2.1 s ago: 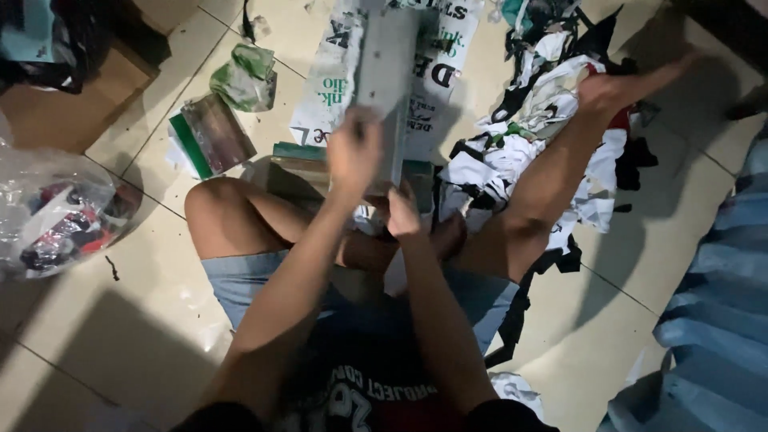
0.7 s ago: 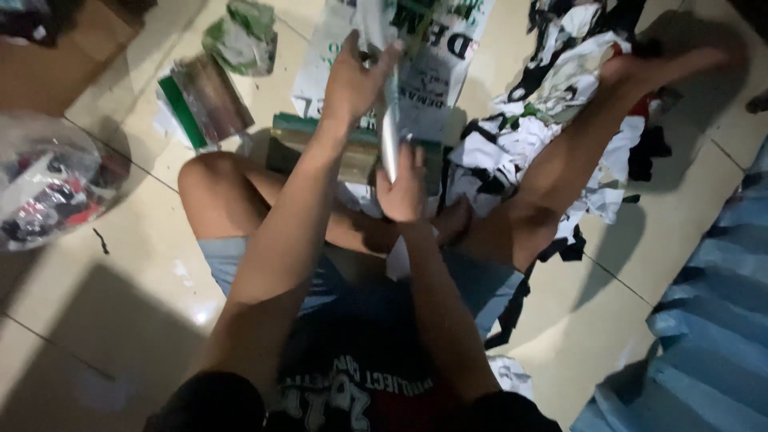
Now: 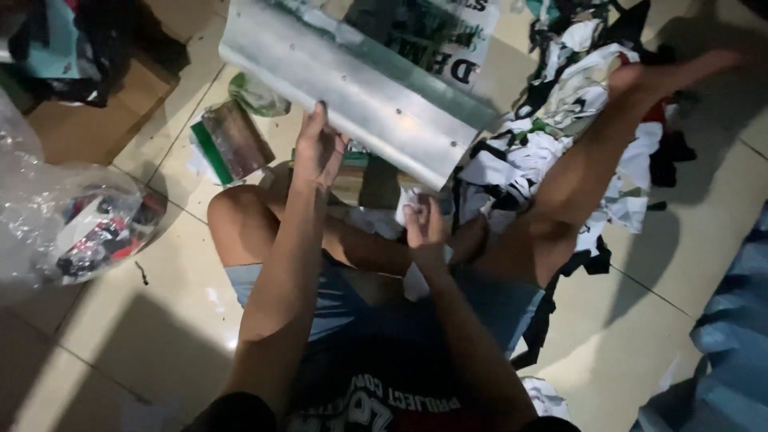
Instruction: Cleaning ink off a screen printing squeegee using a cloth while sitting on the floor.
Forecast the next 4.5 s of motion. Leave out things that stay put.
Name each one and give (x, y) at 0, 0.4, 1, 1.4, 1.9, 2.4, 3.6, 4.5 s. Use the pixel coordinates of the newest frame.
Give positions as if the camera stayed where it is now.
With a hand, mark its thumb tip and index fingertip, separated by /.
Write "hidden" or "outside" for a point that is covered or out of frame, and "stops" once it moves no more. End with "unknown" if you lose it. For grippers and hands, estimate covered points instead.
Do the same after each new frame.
long aluminium squeegee with green blade: (358, 86) (360, 103) (368, 110) (370, 115) (365, 122) (376, 119) (390, 70) (386, 106)
small white wiping cloth: (408, 204) (400, 199) hidden hidden hidden hidden (417, 124) (405, 138)
left hand: (319, 100)/(327, 94) (328, 122)/(330, 105) (287, 117)/(308, 106) (242, 135)/(289, 117) (236, 152)/(285, 117) (260, 144)/(303, 124) (383, 138)/(398, 135) (329, 143)/(332, 139)
right hand: (417, 205)/(419, 193) (418, 187)/(427, 186) (464, 160)/(462, 157) (474, 140)/(475, 131) (472, 136)/(473, 137) (478, 132)/(479, 133) (390, 156)/(404, 141) (394, 187)/(401, 158)

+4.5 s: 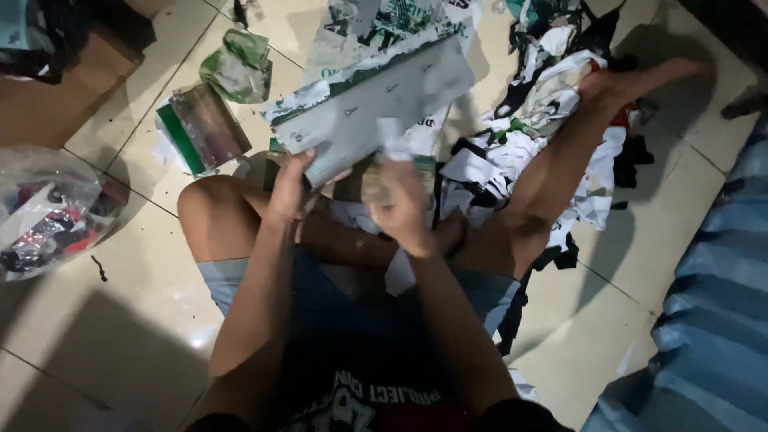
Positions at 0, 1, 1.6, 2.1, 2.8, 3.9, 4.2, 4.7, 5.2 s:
long aluminium squeegee with green blade: (374, 106) (413, 138) (416, 133) (419, 120) (358, 83) (348, 85) (352, 106) (370, 130) (377, 126)
small white wiping cloth: (392, 138) (379, 87) (386, 100) (390, 80) hidden hidden (464, 121) (405, 164) hidden
left hand: (316, 141)/(317, 136) (393, 244)/(405, 200) (403, 231)/(401, 177) (362, 231)/(379, 196) (345, 113)/(349, 136) (256, 118)/(265, 107) (295, 143)/(300, 135) (309, 161)/(320, 161) (311, 165)/(319, 166)
right hand: (379, 187)/(388, 159) (438, 126)/(427, 131) (436, 154)/(417, 156) (416, 121)/(391, 122) (430, 146)/(429, 147) (473, 94)/(472, 94) (458, 124)/(460, 121) (414, 153)/(417, 154) (422, 120)/(418, 121)

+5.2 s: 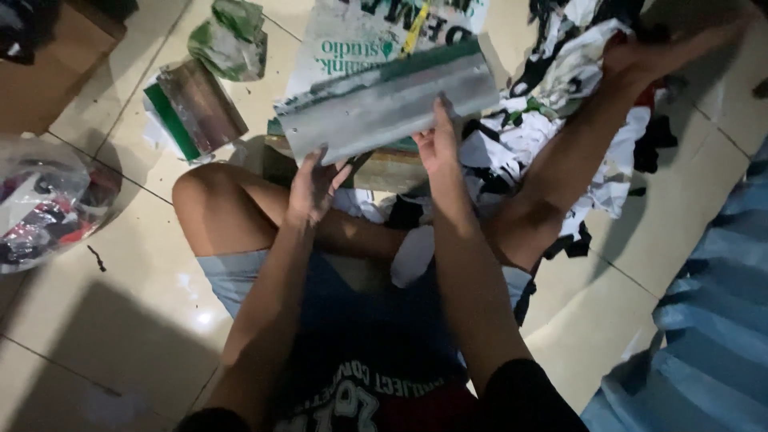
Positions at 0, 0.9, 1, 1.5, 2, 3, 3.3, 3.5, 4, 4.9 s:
long aluminium squeegee with green blade: (388, 102) (390, 102) (388, 98) (400, 101) (393, 94) (403, 86) (353, 94) (339, 96) (382, 70) (347, 110)
left hand: (317, 147)/(326, 146) (319, 122)/(314, 121) (316, 125)/(311, 118) (320, 131)/(314, 117) (311, 127)/(307, 114) (249, 136)/(312, 117) (313, 132)/(325, 109) (294, 97)/(314, 86) (353, 167)/(347, 133) (266, 106)/(271, 102)
right hand: (436, 94)/(431, 95) (440, 106)/(435, 104) (439, 103)/(432, 102) (445, 105)/(432, 108) (444, 95)/(431, 99) (464, 93)/(446, 92) (403, 126)/(397, 124) (368, 132)/(366, 122) (359, 123)/(368, 100) (461, 150)/(436, 156)

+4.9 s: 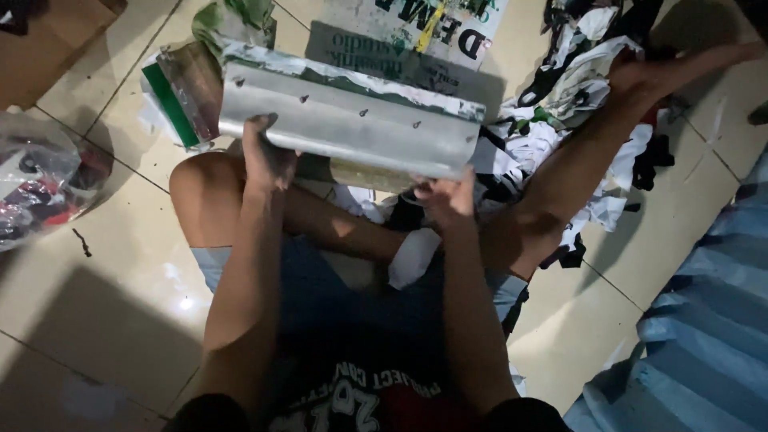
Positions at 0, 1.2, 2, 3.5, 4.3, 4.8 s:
long aluminium squeegee with green blade: (352, 110) (390, 77) (383, 71) (376, 65) (361, 81) (365, 101)
small white wiping cloth: hidden (368, 165) (354, 145) hidden hidden (392, 175)
left hand: (269, 103)/(274, 97) (385, 110)/(366, 108) (378, 101)/(369, 119) (324, 109)/(332, 131) (346, 124)/(329, 124) (349, 116)/(344, 125)
right hand: (463, 158)/(437, 162) (379, 161)/(379, 161) (354, 156)/(347, 154) (313, 116)/(329, 97) (405, 159)/(397, 144) (396, 178)/(395, 168)

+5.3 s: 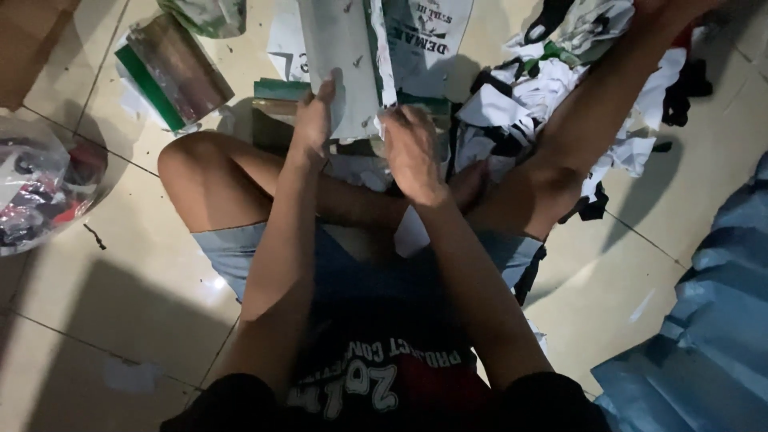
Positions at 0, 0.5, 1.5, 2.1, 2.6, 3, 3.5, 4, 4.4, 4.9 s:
long aluminium squeegee with green blade: (346, 54) (342, 57) (342, 59) (337, 52) (342, 57) (340, 49) (336, 50) (330, 48) (336, 38) (340, 55)
small white wiping cloth: (382, 122) (376, 126) (376, 107) (368, 94) (383, 121) (372, 119) (369, 112) (360, 100) (375, 111) (394, 126)
left hand: (331, 74)/(333, 81) (329, 74)/(314, 92) (328, 77)/(331, 90) (325, 79)/(325, 92) (331, 76)/(320, 91) (327, 69)/(315, 86) (320, 68)/(311, 86) (322, 71)/(314, 85) (319, 91)/(326, 99) (321, 73)/(315, 89)
right hand: (390, 129)/(380, 120) (378, 144)/(374, 135) (387, 110)/(380, 119) (380, 95)/(370, 102) (387, 132)/(386, 130) (373, 119)/(374, 111) (370, 111)/(368, 109) (368, 102)/(364, 93) (367, 64)/(362, 62) (401, 126)/(400, 119)

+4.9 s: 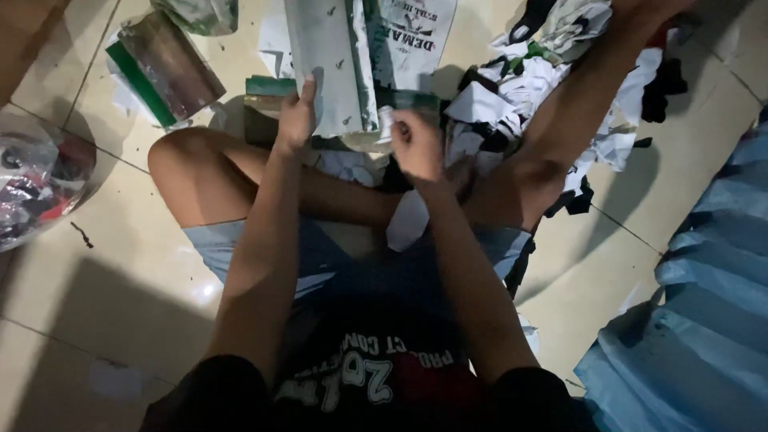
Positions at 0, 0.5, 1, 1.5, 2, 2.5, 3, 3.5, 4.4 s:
small white wiping cloth: (386, 122) (357, 107) (362, 72) (365, 135) (358, 104) (358, 88) (358, 72) (370, 98) (414, 86)
left hand: (314, 70)/(308, 89) (317, 75)/(309, 84) (314, 84)/(312, 91) (326, 79)/(315, 86) (327, 80)/(322, 83) (323, 92)/(323, 92) (324, 88)/(329, 94) (331, 82)/(323, 91) (326, 82)/(317, 87)
right hand: (393, 123)/(392, 116) (361, 105)/(359, 97) (374, 73)/(368, 61) (371, 131)/(367, 127) (365, 106)/(364, 95) (373, 82)/(366, 77) (371, 76)/(363, 63) (369, 109)/(367, 102) (418, 91)/(412, 83)

